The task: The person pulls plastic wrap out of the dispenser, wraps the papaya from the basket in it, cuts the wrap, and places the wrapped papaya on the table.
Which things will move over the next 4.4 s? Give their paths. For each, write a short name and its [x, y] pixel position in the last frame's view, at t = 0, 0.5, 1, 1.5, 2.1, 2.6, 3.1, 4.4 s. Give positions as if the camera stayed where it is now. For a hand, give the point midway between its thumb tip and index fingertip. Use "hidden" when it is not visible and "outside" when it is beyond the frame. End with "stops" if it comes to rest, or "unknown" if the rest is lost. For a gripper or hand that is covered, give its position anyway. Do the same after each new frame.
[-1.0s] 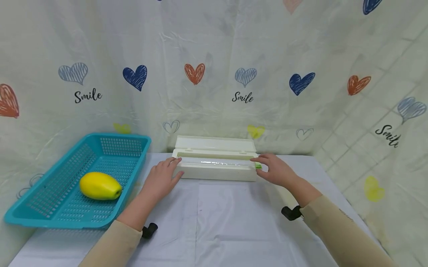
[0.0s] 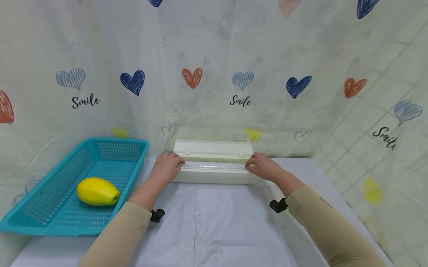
clear plastic wrap sheet: [215, 165] [215, 164] [215, 163] [214, 163] [214, 162] [215, 161] [216, 158] [215, 153]
left hand: [188, 165] [189, 161] [190, 162] [190, 159] [189, 157] [189, 156] [188, 151] [186, 141]
right hand: [252, 170] [252, 166] [252, 164] [250, 164] [251, 162] [253, 159] [255, 153] [257, 143]

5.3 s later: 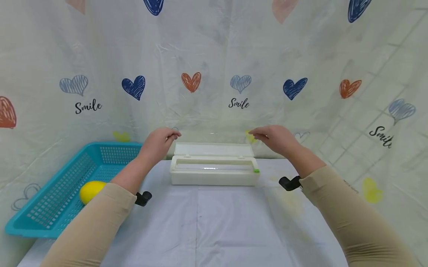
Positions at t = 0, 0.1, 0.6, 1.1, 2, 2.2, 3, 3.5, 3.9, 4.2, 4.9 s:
clear plastic wrap sheet: [215, 151] [215, 150] [214, 146] [214, 144] [215, 139] [215, 138] [219, 145] [221, 168] [218, 191] [218, 204] [215, 194]
left hand: [185, 136] [185, 135] [183, 130] [181, 123] [179, 112] [179, 110] [178, 127] [179, 175] [179, 216] [179, 235] [171, 194]
right hand: [259, 135] [259, 135] [260, 129] [261, 123] [266, 114] [266, 112] [277, 129] [279, 169] [272, 214] [270, 234] [268, 224]

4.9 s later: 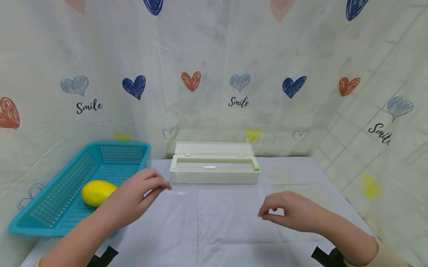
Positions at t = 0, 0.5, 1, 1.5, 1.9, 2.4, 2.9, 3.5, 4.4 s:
clear plastic wrap sheet: [215, 191] [218, 192] [218, 207] [217, 209] stops
left hand: [172, 191] [175, 207] [178, 247] [181, 254] [181, 254] [183, 246] [184, 244] [178, 237] [131, 182]
right hand: [268, 220] [279, 215] [275, 243] [269, 251] [266, 252] [265, 247] [264, 242] [268, 245] [263, 178]

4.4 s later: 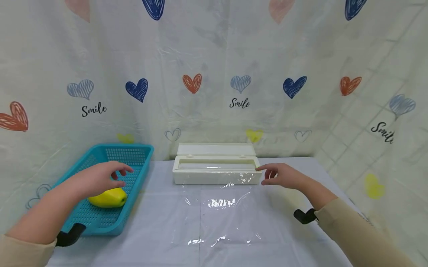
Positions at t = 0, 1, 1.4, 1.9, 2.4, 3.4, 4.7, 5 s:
yellow papaya: [107, 197] [108, 195] [109, 193] [108, 194] [108, 191] [136, 166] [211, 192] [211, 193]
left hand: [134, 182] [114, 194] [115, 193] [117, 191] [119, 188] [144, 165] [218, 194] [219, 194]
right hand: [264, 178] [261, 168] stops

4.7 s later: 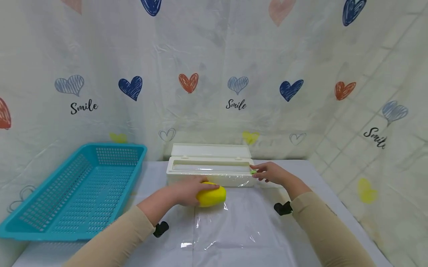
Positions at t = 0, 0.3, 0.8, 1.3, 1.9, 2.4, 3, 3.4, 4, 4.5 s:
clear plastic wrap sheet: [213, 214] [213, 214] [213, 214] [213, 214] [213, 214] [213, 214] [212, 214] [212, 212] [212, 201] [212, 193]
left hand: [214, 196] [214, 197] [213, 196] [211, 195] [188, 225] [174, 247] [175, 247] [175, 239] [176, 213] [179, 194]
right hand: [257, 172] [257, 172] [256, 172] [259, 170] [258, 197] [259, 239] [259, 243] [260, 236] [262, 214] [258, 192]

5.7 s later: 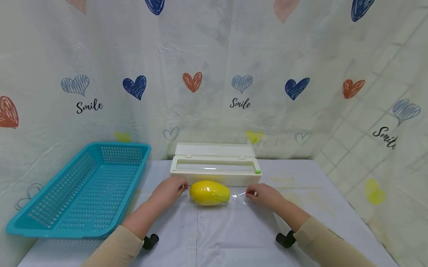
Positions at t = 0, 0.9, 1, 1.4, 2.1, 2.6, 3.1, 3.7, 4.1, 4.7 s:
left hand: [191, 190] [189, 184] [190, 184] [187, 190] [188, 190] [180, 185] [209, 193] stops
right hand: [253, 198] [257, 191] [257, 192] [256, 190] [255, 191] [255, 191] [255, 190] [264, 184] [233, 190] [224, 193]

